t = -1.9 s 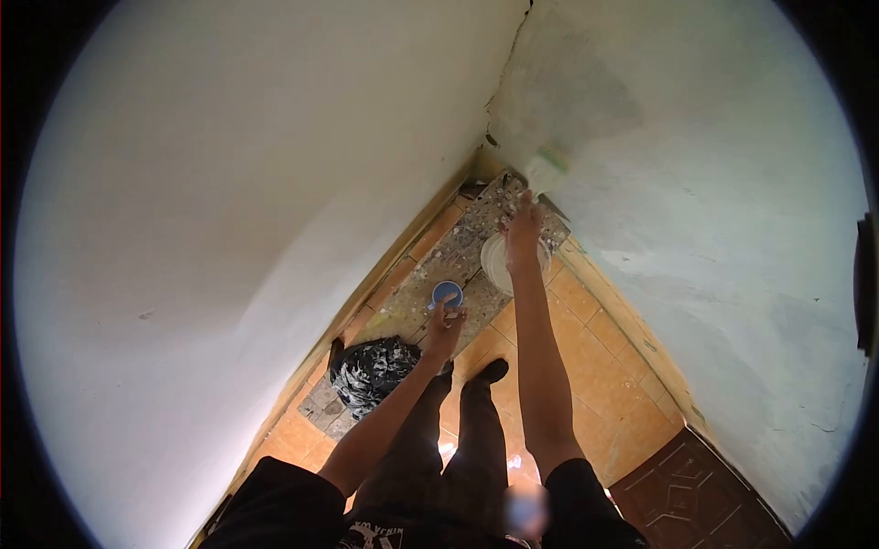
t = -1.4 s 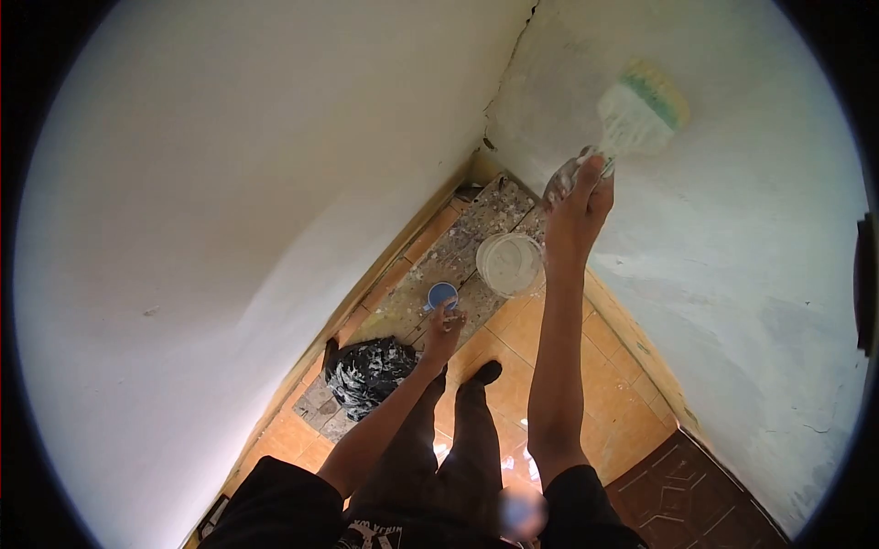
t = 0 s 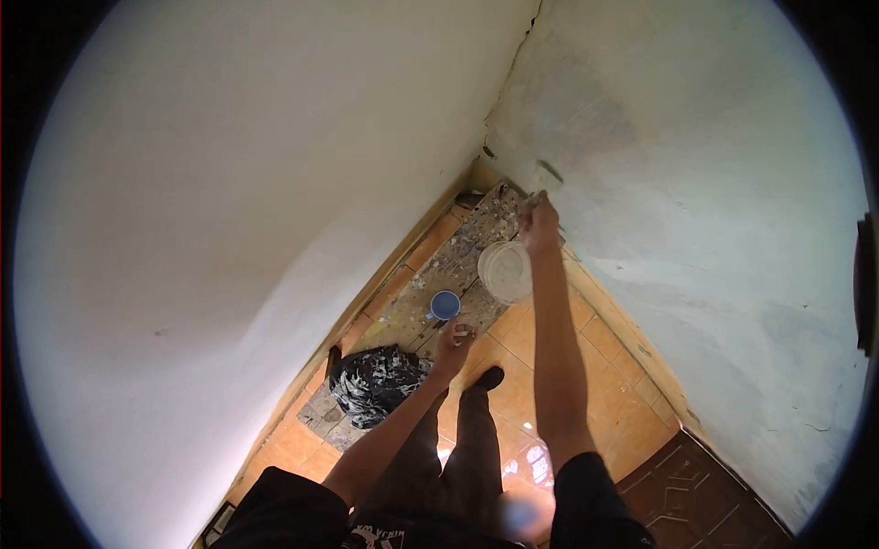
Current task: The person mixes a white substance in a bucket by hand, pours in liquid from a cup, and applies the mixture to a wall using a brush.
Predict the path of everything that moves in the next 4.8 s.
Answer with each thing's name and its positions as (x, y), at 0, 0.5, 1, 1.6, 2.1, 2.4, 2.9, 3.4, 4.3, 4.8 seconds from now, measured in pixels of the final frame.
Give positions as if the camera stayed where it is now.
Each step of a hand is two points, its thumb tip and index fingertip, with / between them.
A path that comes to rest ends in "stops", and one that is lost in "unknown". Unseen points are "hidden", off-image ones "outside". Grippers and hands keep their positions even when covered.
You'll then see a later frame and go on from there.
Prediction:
wide paint brush with green band: (544, 184) (567, 168) (595, 148) (525, 185) (552, 215) (550, 208) (565, 212) (597, 219) (603, 241) (587, 249)
left hand: (475, 332)/(468, 320) (471, 325)/(465, 317) (473, 327)/(467, 316) (474, 332)/(466, 319) (481, 322)/(473, 313) (497, 320)/(489, 310) (485, 306)/(476, 293) (500, 301)/(490, 285) (484, 296)/(472, 281) (494, 284)/(482, 268)
right hand: (543, 190)/(534, 201) (559, 186)/(554, 201) (589, 177)/(571, 189) (520, 194)/(510, 210) (551, 231)/(545, 245) (550, 213)/(548, 214) (565, 219)/(561, 224) (594, 243)/(585, 255) (598, 264)/(584, 269) (590, 264)/(577, 272)

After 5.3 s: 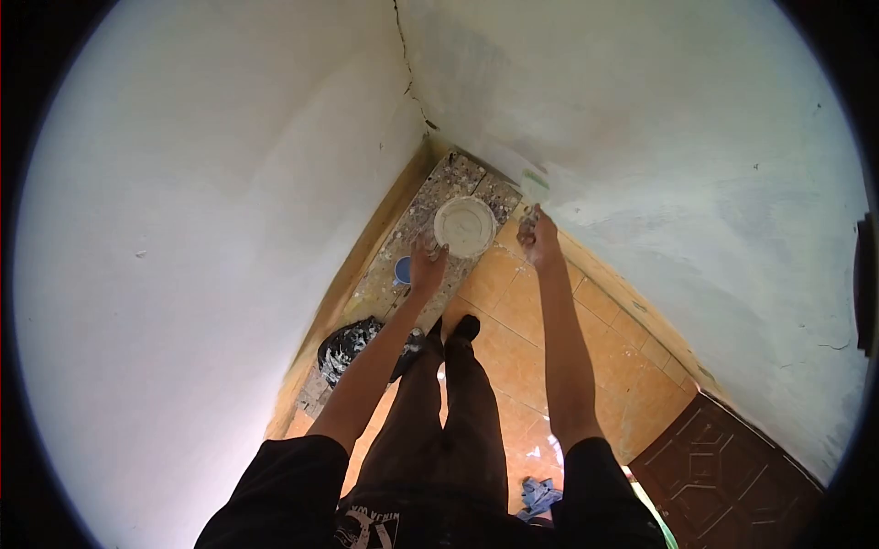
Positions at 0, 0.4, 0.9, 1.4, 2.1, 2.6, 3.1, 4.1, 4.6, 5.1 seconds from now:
wide paint brush with green band: (533, 196) (534, 196) (497, 239) (467, 223) (463, 223) (458, 222) (464, 223) (468, 231) (471, 238) (470, 242)
left hand: (444, 249)/(423, 232) (442, 246)/(422, 230) (441, 240)/(428, 225) (442, 244)/(431, 227) (442, 241)/(430, 226) (442, 241)/(430, 227) (443, 243)/(431, 228) (426, 235)/(412, 223) (419, 280)/(397, 253) (411, 288)/(390, 264)
right hand: (537, 200)/(530, 213) (542, 199)/(533, 211) (506, 257)/(513, 261) (472, 227)/(477, 217) (465, 234)/(465, 234) (460, 230)/(460, 226) (466, 230)/(467, 229) (478, 238)/(494, 227) (480, 249)/(494, 243) (481, 257)/(487, 258)

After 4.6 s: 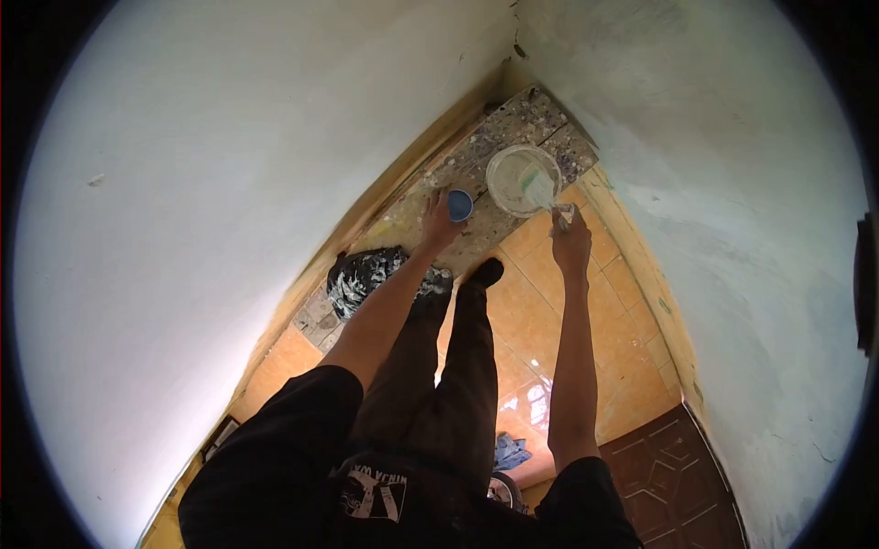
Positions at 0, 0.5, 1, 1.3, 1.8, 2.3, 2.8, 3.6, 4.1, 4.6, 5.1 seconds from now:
small blue cup: (457, 206) (452, 212) (484, 198) (507, 187) (519, 179) (524, 181) (523, 181) (524, 182) (524, 180) (515, 189) (515, 181)
left hand: (467, 221)/(449, 184) (459, 231)/(441, 197) (488, 219)/(474, 175) (503, 209)/(499, 164) (511, 199)/(512, 155) (513, 200)/(520, 156) (509, 198)/(521, 156) (508, 196)/(524, 158) (507, 194)/(522, 157) (502, 207)/(513, 167) (500, 197)/(513, 158)
right hand: (554, 211)/(567, 206) (554, 221)/(557, 222) stops

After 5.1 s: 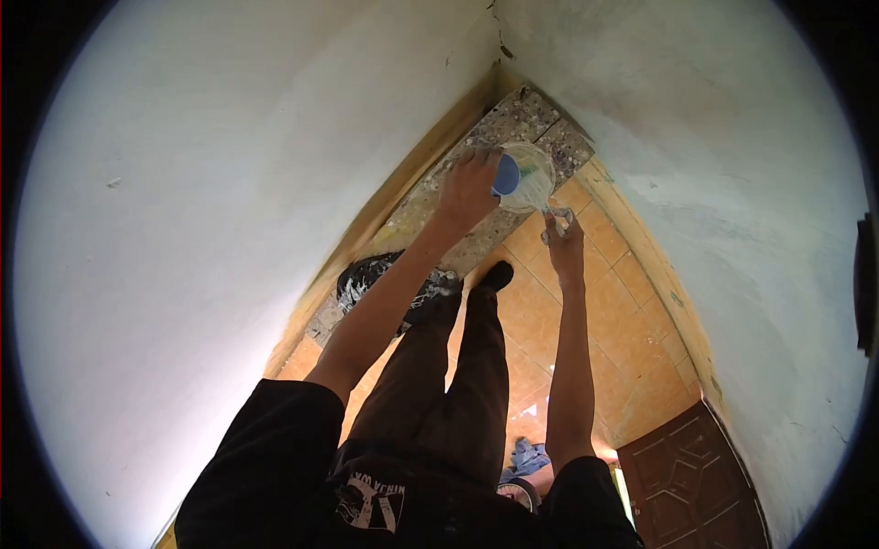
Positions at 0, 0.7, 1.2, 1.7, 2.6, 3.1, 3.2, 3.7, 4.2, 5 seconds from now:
wide paint brush with green band: (538, 194) (530, 174) (514, 172) (513, 178) (518, 164) (524, 176) (522, 185) (520, 188) (515, 196) (522, 197)
small blue cup: (503, 174) (458, 195) (460, 202) (442, 200) stops
white plastic bucket: (522, 177) (522, 177) (522, 177) (522, 177) (517, 175) (525, 183) (525, 187) (524, 195) (519, 202) (516, 203)
left hand: (491, 191)/(499, 152) (463, 215)/(448, 177) (461, 218)/(455, 184) (462, 183)/(442, 159) (485, 169)/(476, 161) (496, 174)/(487, 161) (500, 175)/(493, 167) (499, 175)/(497, 168) (497, 176)/(494, 173) (488, 180)/(489, 176)
right hand: (549, 212)/(547, 216) (533, 185)/(539, 172) (521, 175)/(520, 170) (516, 184)/(516, 174) (523, 166)/(524, 168) (525, 178)/(527, 177) (519, 188)/(521, 186) (518, 191)/(524, 190) (511, 199)/(518, 194) (517, 199)/(522, 199)

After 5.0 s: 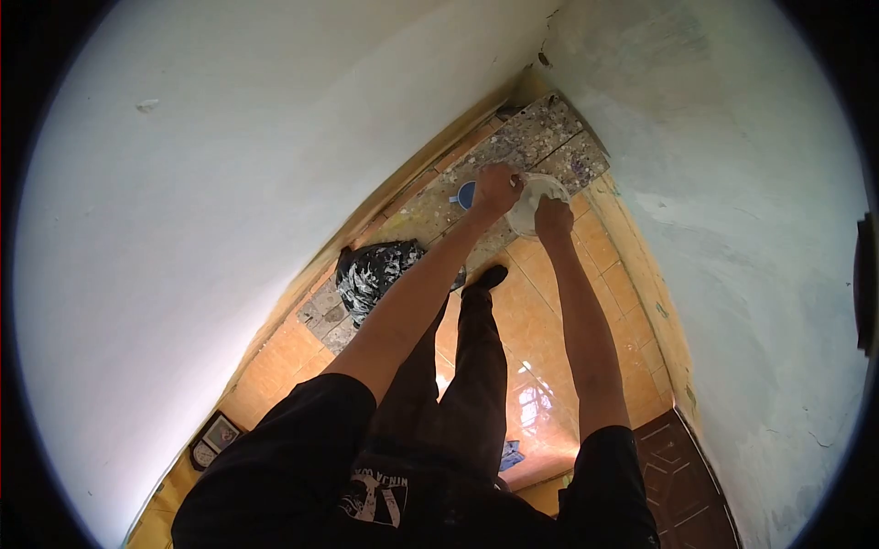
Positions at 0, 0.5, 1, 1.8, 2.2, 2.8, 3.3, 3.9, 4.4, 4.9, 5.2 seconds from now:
wide paint brush with green band: (544, 200) (537, 205) (536, 204) (545, 200) (539, 204) (547, 212) (557, 211) (556, 214) (556, 205) (559, 203) (568, 200)
white plastic bucket: (538, 206) (538, 207) (538, 207) (537, 208) (537, 207) (534, 196) (528, 195) (538, 189) (546, 188) (549, 185) (555, 182)
left hand: (521, 181)/(521, 178) (523, 183)/(524, 181) (522, 183)/(523, 181) (518, 182)/(518, 179) (520, 183)/(519, 182) (507, 184)/(500, 180) (502, 188)/(496, 183) (511, 189)/(500, 176) (524, 195)/(511, 184) (523, 196)/(510, 182) (533, 194)/(517, 181)
right hand: (540, 202)/(543, 203) (532, 206)/(538, 208) (536, 204)/(540, 207) (538, 203)/(545, 204) (540, 207)/(543, 204) (560, 239)/(560, 249) (550, 245)/(544, 250) (556, 242)/(550, 249) (553, 233)/(546, 239) (555, 232)/(548, 240) (564, 227)/(554, 235)

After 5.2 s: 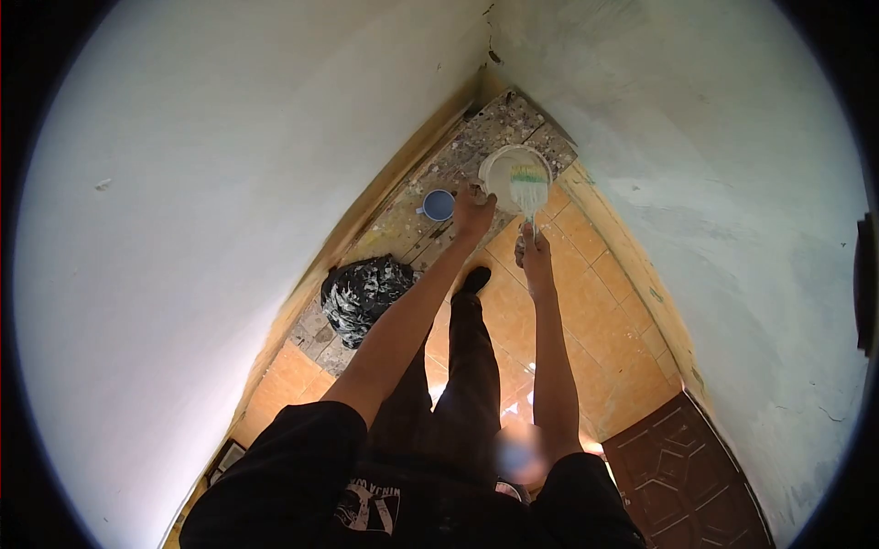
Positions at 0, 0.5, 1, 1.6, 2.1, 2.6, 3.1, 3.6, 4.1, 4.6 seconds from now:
wide paint brush with green band: (529, 196) (578, 156) (586, 149) (570, 162) (593, 140) (610, 126) (586, 151) (523, 174) (508, 173) (521, 169)
left hand: (493, 196)/(476, 184) (496, 201)/(483, 198) (491, 223)/(476, 215) (487, 226)/(473, 220) (495, 228)/(482, 221) (497, 236)/(485, 229) (487, 201)/(480, 198) (497, 193)/(481, 182) (492, 200)/(476, 187) (498, 194)/(483, 185)
right hand: (527, 224)/(519, 234) (576, 171)/(568, 186) (582, 168)/(576, 180) (574, 170)/(567, 178) (587, 163)/(578, 176) (595, 150)/(579, 159) (587, 180)/(570, 197) (529, 182)/(535, 173) (507, 186)/(506, 178) (521, 177)/(522, 172)

